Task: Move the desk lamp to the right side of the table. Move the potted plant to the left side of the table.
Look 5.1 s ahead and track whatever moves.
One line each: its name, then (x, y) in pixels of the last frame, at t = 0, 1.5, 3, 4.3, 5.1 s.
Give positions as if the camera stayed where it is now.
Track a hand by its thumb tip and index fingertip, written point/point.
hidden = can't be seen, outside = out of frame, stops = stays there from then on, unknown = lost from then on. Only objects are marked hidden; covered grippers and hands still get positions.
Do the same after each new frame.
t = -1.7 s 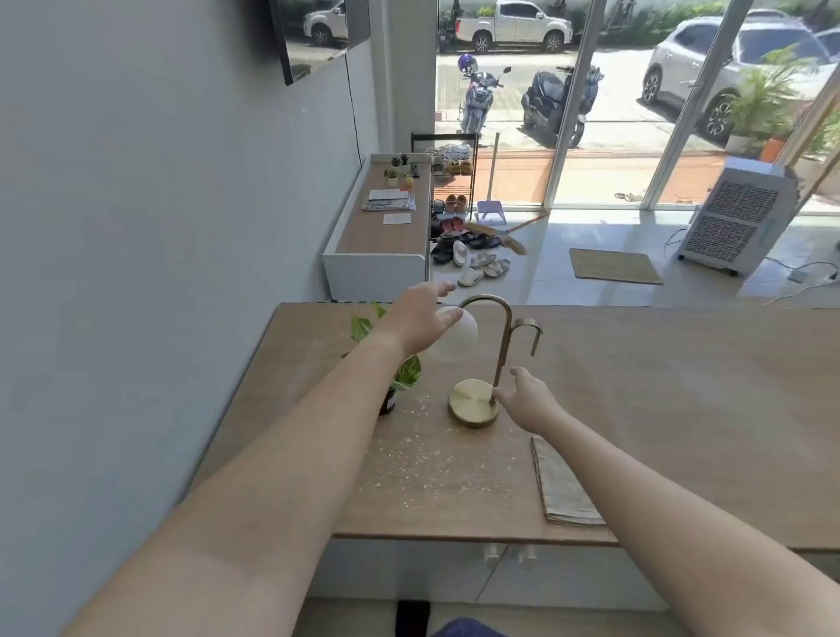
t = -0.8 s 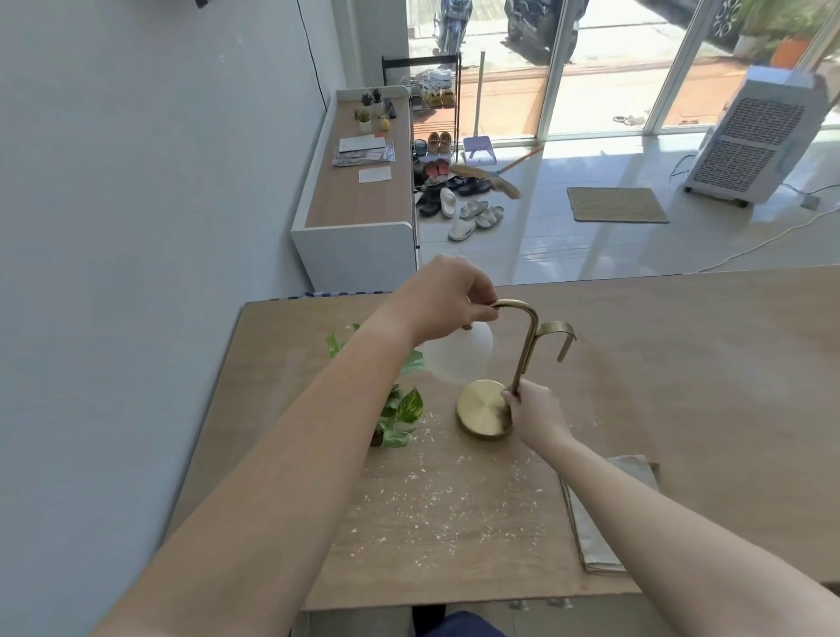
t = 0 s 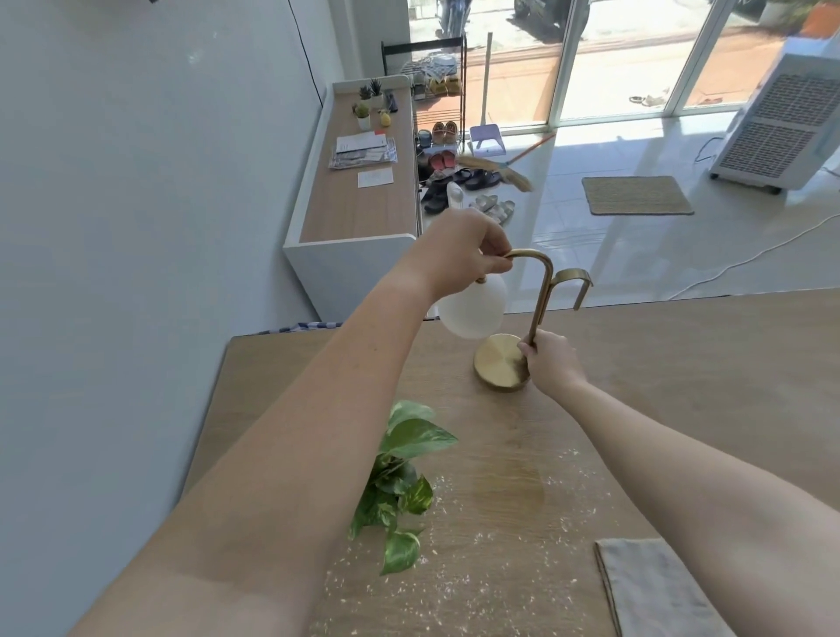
small green plant in black pot: (394, 481) (394, 481) (367, 430) (380, 344) (376, 334)
left hand: (504, 265)/(506, 262) (217, 520)/(247, 496) (303, 467)/(342, 454) (329, 352)/(354, 358) (227, 620)/(216, 587)
right hand: (527, 342)/(525, 354) (458, 552)/(443, 511) (400, 459)/(389, 460) (397, 363)/(394, 361) (588, 589)/(579, 543)

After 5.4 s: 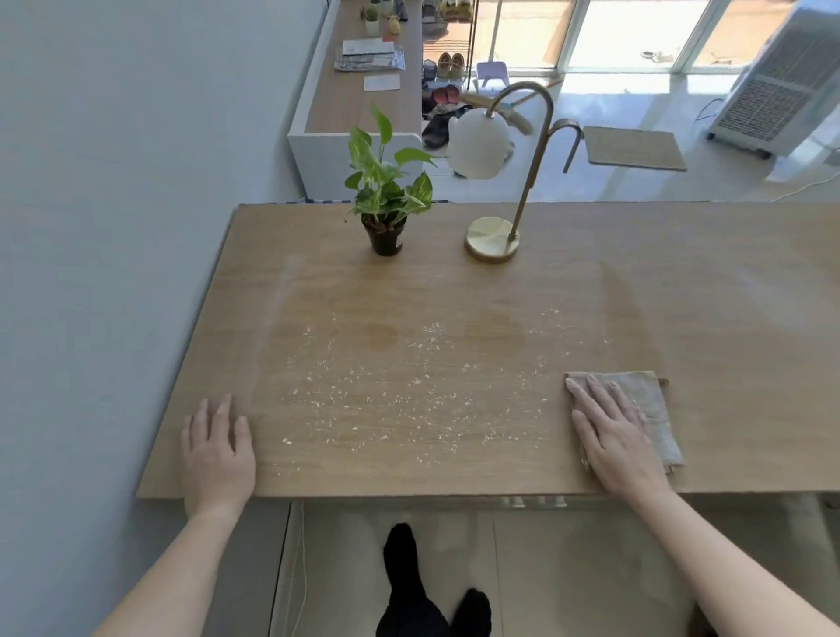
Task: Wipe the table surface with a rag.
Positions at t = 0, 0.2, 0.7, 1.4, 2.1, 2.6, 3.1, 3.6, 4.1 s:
folded beige rag: (625, 420) (624, 421) (655, 428) (647, 377) (589, 344) (555, 315) (539, 308) (531, 314) (559, 351)
right hand: (577, 413)/(572, 382) (590, 411)/(587, 378) (618, 414)/(619, 381) (609, 348)/(621, 325) (553, 335)/(549, 310) (522, 299)/(518, 280) (504, 295)/(500, 277) (496, 309)/(486, 292) (525, 342)/(515, 319)

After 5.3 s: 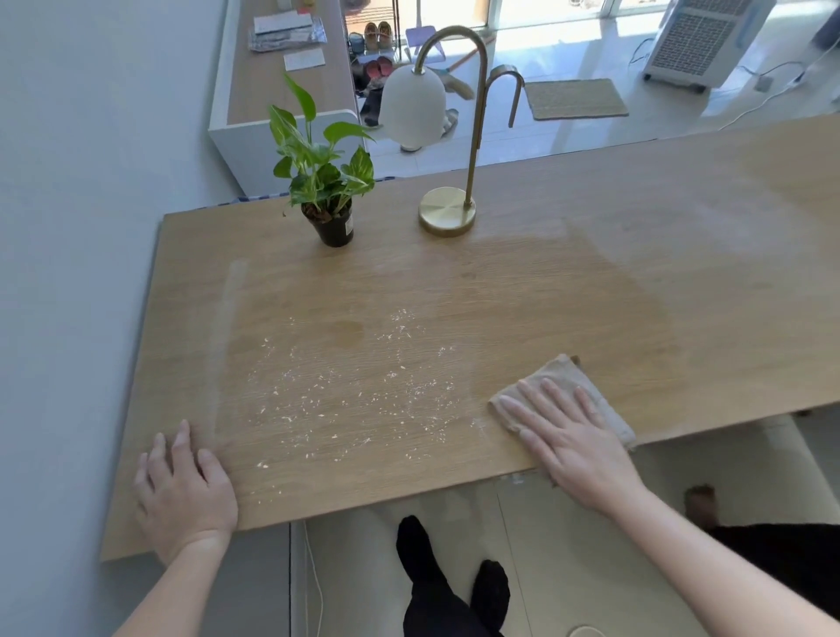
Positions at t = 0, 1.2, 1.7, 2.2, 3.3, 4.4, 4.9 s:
folded beige rag: (562, 418) (643, 366) (580, 334) (519, 297) (418, 281) (440, 358) (456, 378)
right hand: (528, 429)/(512, 392) (600, 342)/(611, 315) (535, 313)/(548, 285) (481, 280)/(484, 260) (380, 278)/(375, 260) (411, 372)/(389, 354) (424, 391)/(406, 364)

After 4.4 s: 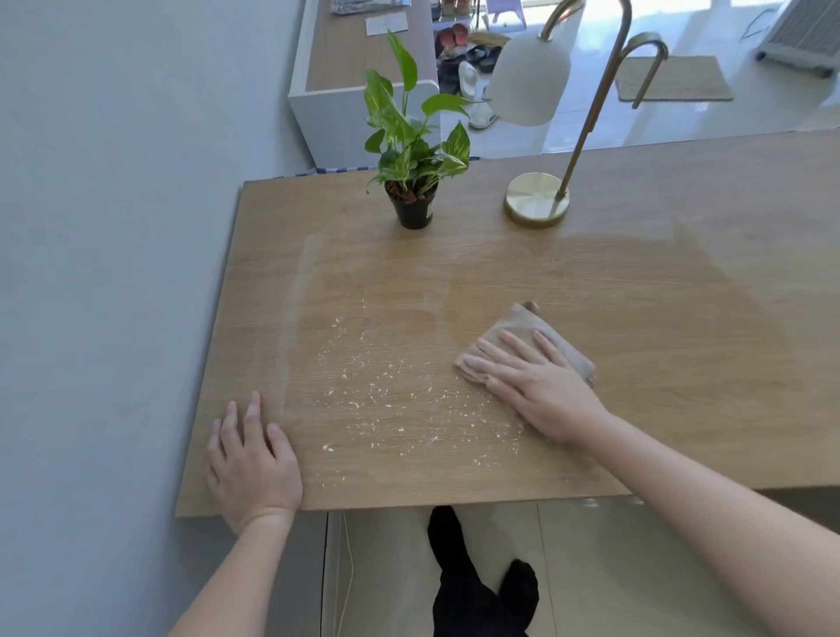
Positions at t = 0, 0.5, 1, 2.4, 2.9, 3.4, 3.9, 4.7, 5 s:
folded beige rag: (525, 364) (542, 388) (562, 423) (563, 401) (554, 427) (614, 443) (569, 438) (556, 383) (489, 321)
right hand: (491, 375)/(468, 352) (505, 398)/(486, 366) (520, 424)/(514, 381) (524, 399)/(500, 381) (520, 434)/(491, 418) (578, 452)/(559, 411) (529, 454)/(509, 414) (515, 390)/(502, 355) (437, 314)/(449, 281)

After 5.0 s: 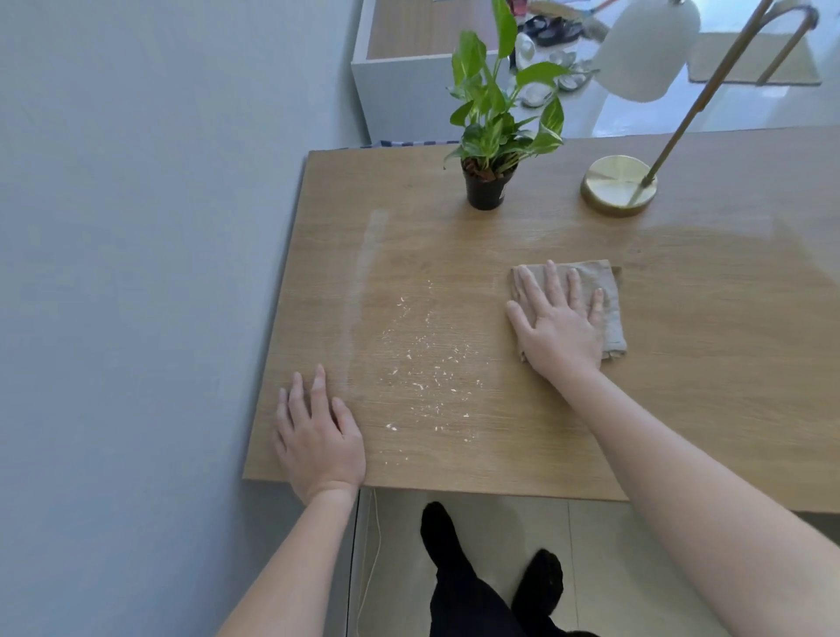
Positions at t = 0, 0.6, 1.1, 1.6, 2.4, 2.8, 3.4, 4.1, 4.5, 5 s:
folded beige rag: (567, 311) (558, 274) (558, 284) (569, 312) (532, 338) (505, 454) (472, 459) (490, 426) (486, 458) (453, 398)
left hand: (333, 403)/(318, 375) (307, 398)/(298, 363) stops
right hand: (512, 301)/(524, 266) (514, 255)/(526, 229) (515, 274)/(514, 246) (528, 310)/(517, 282) (486, 334)/(482, 305) (470, 471)/(441, 452) (439, 483)/(411, 457) (449, 427)/(431, 396) (448, 483)/(422, 453) (414, 408)/(397, 377)

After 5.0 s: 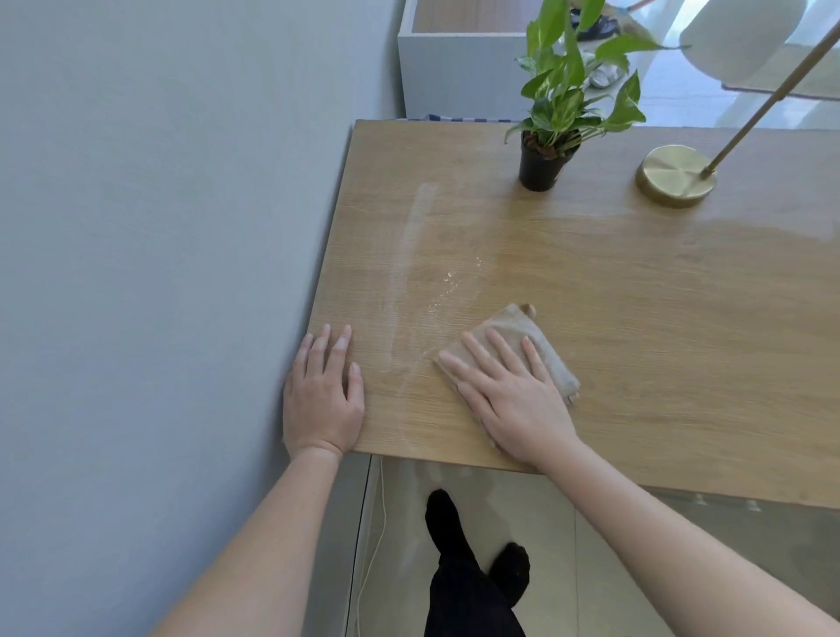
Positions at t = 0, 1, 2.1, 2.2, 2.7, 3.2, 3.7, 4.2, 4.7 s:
folded beige rag: (507, 374) (534, 382) (494, 405) (551, 408) (513, 285) (584, 344) (472, 378) (472, 384) (469, 374)
left hand: (352, 367)/(344, 331) (347, 365)/(343, 331) (344, 367)/(343, 331) (343, 367)/(342, 331) (344, 366)/(342, 331) (344, 366)/(343, 331) (346, 366)/(344, 331) (393, 371)/(377, 336) (513, 374)/(481, 326)
right hand: (466, 381)/(448, 350) (497, 400)/(470, 372) (456, 424)/(432, 392) (513, 430)/(488, 395) (466, 274)/(466, 244) (541, 347)/(525, 316) (422, 382)/(417, 343) (575, 314)/(585, 274) (578, 279)/(600, 253)

